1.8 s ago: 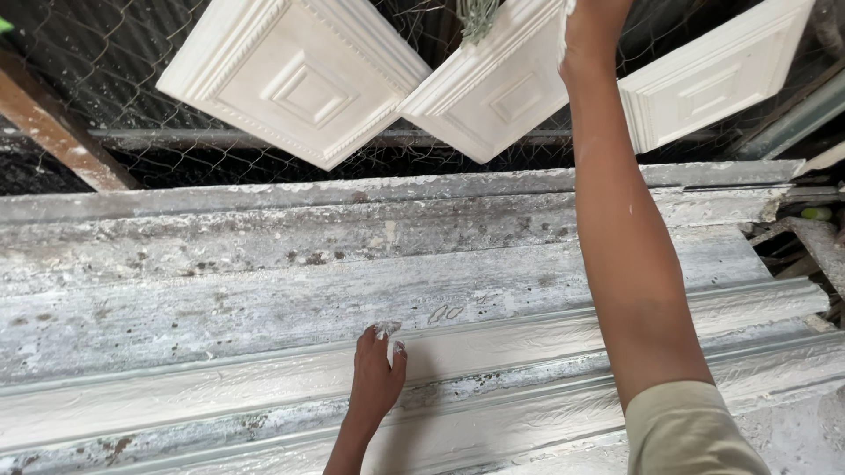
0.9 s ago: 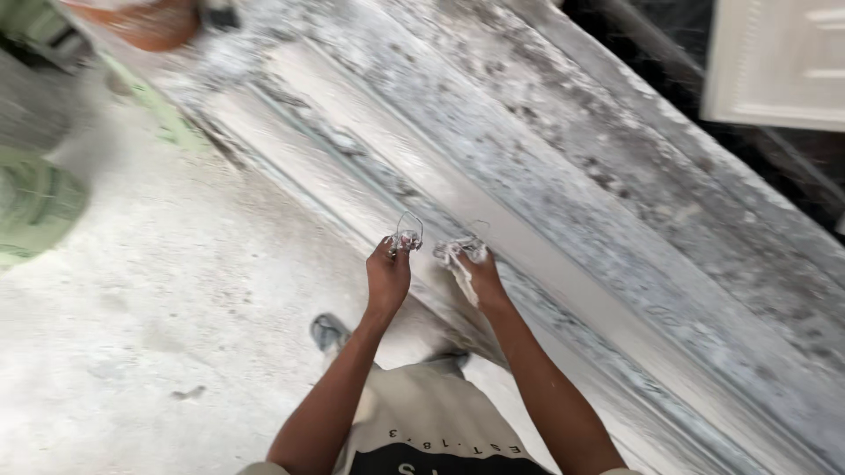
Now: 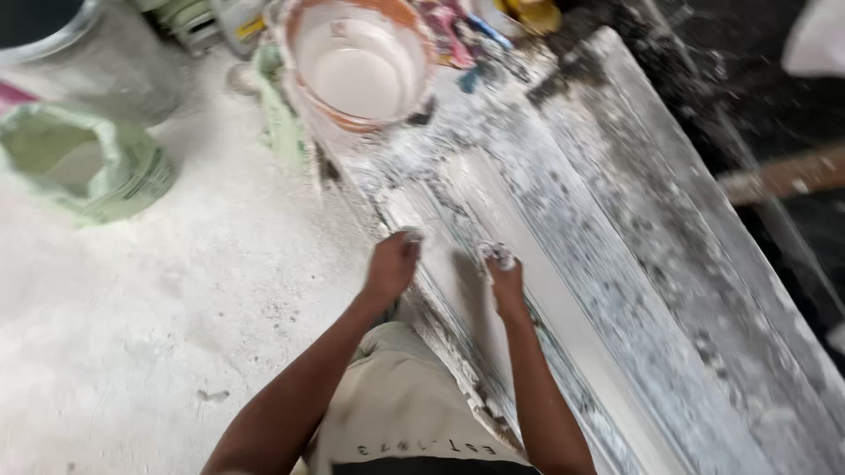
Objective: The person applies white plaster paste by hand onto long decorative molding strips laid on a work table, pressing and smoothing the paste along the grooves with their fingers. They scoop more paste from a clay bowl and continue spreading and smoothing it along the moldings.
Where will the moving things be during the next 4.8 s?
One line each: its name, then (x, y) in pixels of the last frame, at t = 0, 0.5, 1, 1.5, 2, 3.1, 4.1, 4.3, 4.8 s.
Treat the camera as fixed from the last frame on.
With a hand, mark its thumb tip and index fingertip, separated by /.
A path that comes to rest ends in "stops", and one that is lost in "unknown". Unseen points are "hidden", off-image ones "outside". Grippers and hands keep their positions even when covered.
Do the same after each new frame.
small wire loop: (411, 235) (376, 185) (384, 192) (393, 199) (402, 201) (399, 215) (403, 225) (399, 222) (387, 215)
small wire loop: (495, 251) (519, 197) (452, 116) (453, 155) stops
left hand: (415, 241)/(419, 236) (378, 190)/(375, 187) (386, 192)/(385, 184) (395, 193)/(398, 177) (405, 195)/(401, 185) (392, 202)/(389, 190) (397, 244)/(403, 232) (397, 243)/(401, 233) (427, 286)/(433, 271)
right hand: (483, 251)/(482, 245) (502, 195)/(505, 194) (462, 138)/(453, 118) (403, 211)/(413, 202) (389, 222)/(412, 209) (424, 224)/(432, 228) (419, 233)/(436, 235) (434, 264)/(454, 275) (478, 318)/(496, 322)

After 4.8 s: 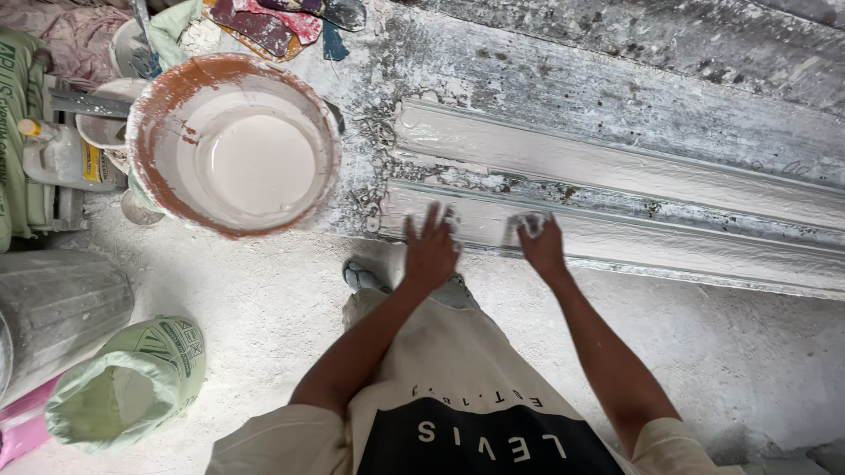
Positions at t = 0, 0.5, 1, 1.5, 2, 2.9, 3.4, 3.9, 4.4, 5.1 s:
small wire loop: (384, 132) (384, 132) (384, 132) (364, 128) (382, 134) (378, 119) (366, 124) (372, 112) (388, 121) (388, 120)
left hand: (458, 240)/(450, 223) (396, 212)/(382, 188) (506, 231)/(502, 204) (368, 127)/(355, 121) (387, 148)/(368, 136) (383, 120)/(367, 116) (367, 130)/(352, 124) (370, 127)/(361, 122) (376, 133)/(367, 130) (398, 164)/(393, 161)
right hand: (515, 222)/(529, 211) (550, 220)/(556, 217) (557, 202)/(559, 195) (473, 169)/(474, 159) (405, 139)/(409, 132) (391, 147)/(397, 128) (389, 151)/(387, 128) (393, 117)/(394, 104) (409, 123)/(417, 109) (417, 138)/(428, 126)

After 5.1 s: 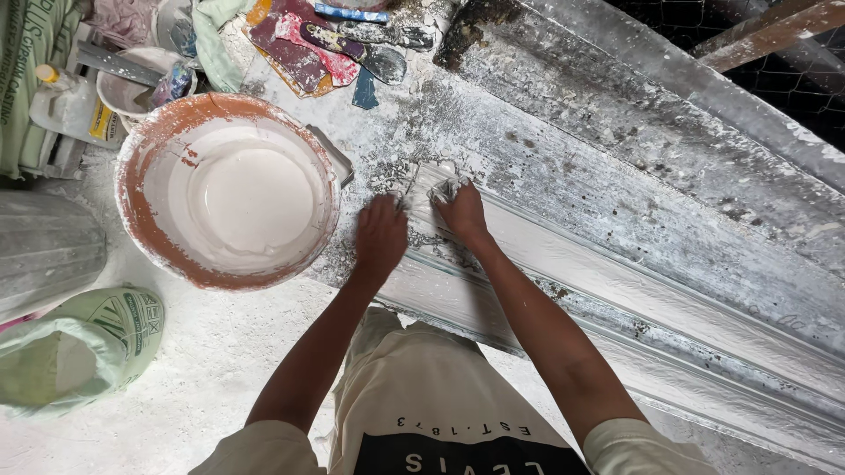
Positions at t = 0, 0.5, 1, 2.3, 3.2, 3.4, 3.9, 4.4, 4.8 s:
left hand: (405, 219)/(401, 214) (423, 224)/(412, 207) (479, 242)/(471, 222) (411, 209)/(412, 187) (460, 226)/(446, 197) (472, 236)/(459, 218) (468, 225)/(453, 200) (449, 242)/(438, 228) (331, 266)/(320, 245)
right hand: (431, 198)/(445, 187) (476, 224)/(487, 214) (534, 231)/(540, 219) (422, 203)/(434, 174) (532, 252)/(543, 225) (511, 233)/(513, 205) (531, 214)/(540, 190) (539, 201)/(529, 208) (456, 155)/(442, 152)

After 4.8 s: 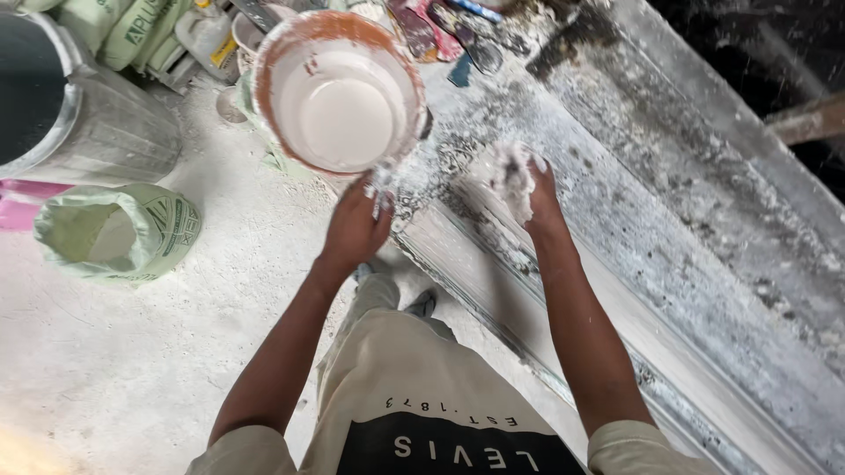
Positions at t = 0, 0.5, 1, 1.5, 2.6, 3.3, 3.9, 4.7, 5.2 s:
left hand: (389, 200)/(387, 179) (291, 119)/(270, 98) (317, 97)/(303, 77) (320, 97)/(301, 74) (317, 90)/(299, 68) (316, 87)/(297, 63) (312, 86)/(299, 66) (315, 86)/(296, 67) (308, 86)/(292, 63)
right hand: (526, 149)/(513, 145) (326, 138)/(358, 99) (374, 154)/(384, 147) (384, 145)/(381, 141) (361, 127)/(367, 125) (338, 140)/(338, 138) (368, 158)/(373, 160) (349, 127)/(352, 130) (356, 119)/(360, 123)

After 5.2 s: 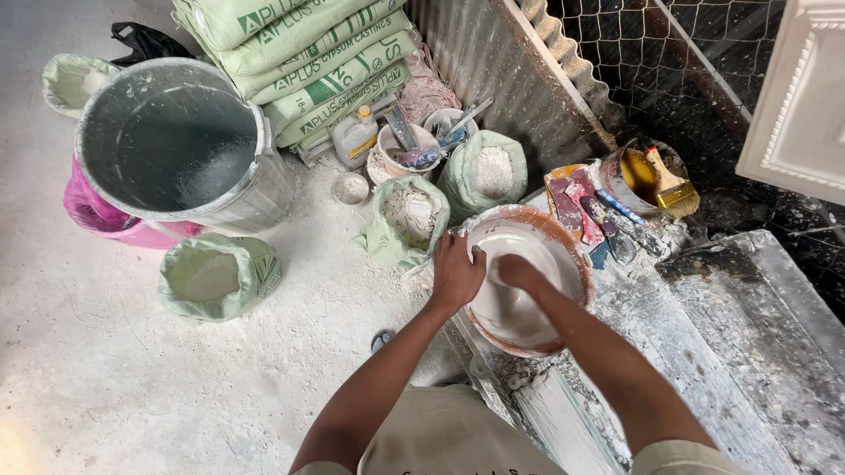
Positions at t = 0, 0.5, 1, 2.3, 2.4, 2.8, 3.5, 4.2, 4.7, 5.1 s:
left hand: (478, 252)/(468, 228) (476, 248)/(465, 227) (478, 249)/(467, 228) (479, 256)/(473, 234) (483, 254)/(471, 234) (480, 262)/(474, 237) (484, 265)/(471, 239) stops
right hand: (490, 271)/(490, 273) (492, 269)/(494, 272) (491, 266)/(494, 269) (511, 296)/(502, 266) (509, 313)/(507, 288) (479, 296)/(480, 301) (503, 303)/(505, 305) (473, 277)/(476, 279) (514, 272)/(521, 275) (493, 304)/(489, 305)

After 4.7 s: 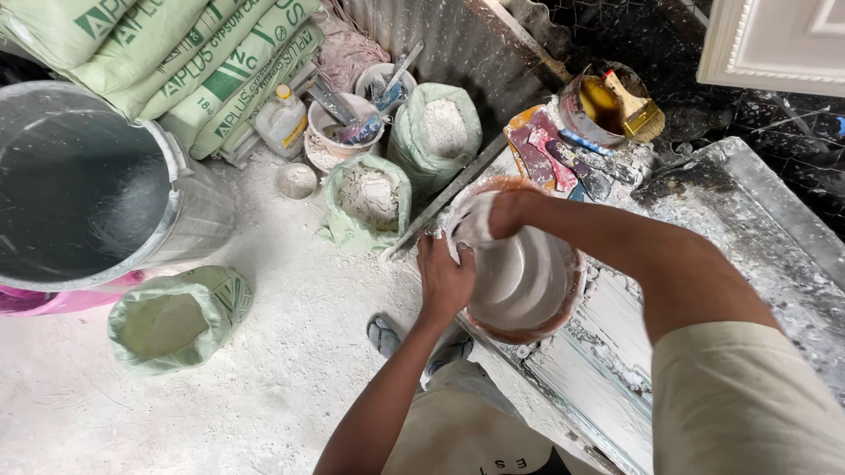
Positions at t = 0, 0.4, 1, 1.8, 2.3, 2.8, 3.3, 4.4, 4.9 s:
orange plaster bowl: (511, 259) (507, 257) (499, 257) (466, 250) (446, 240) (452, 239) (510, 256) (627, 249) (623, 251)
left hand: (464, 248)/(441, 217) (461, 244)/(443, 220) (450, 246)/(433, 221) (403, 254)/(397, 237) (387, 255)/(363, 246) (397, 249)/(370, 238) (459, 244)/(448, 228) (597, 225)/(603, 217) (596, 231)/(600, 223)
right hand: (488, 233)/(495, 234) (475, 271)/(471, 273) (480, 245)/(486, 245) (550, 258)/(549, 258) (524, 216)/(531, 218) (534, 213)/(524, 215) (557, 249)/(553, 256) (621, 267)/(616, 277) (620, 271)/(617, 281)

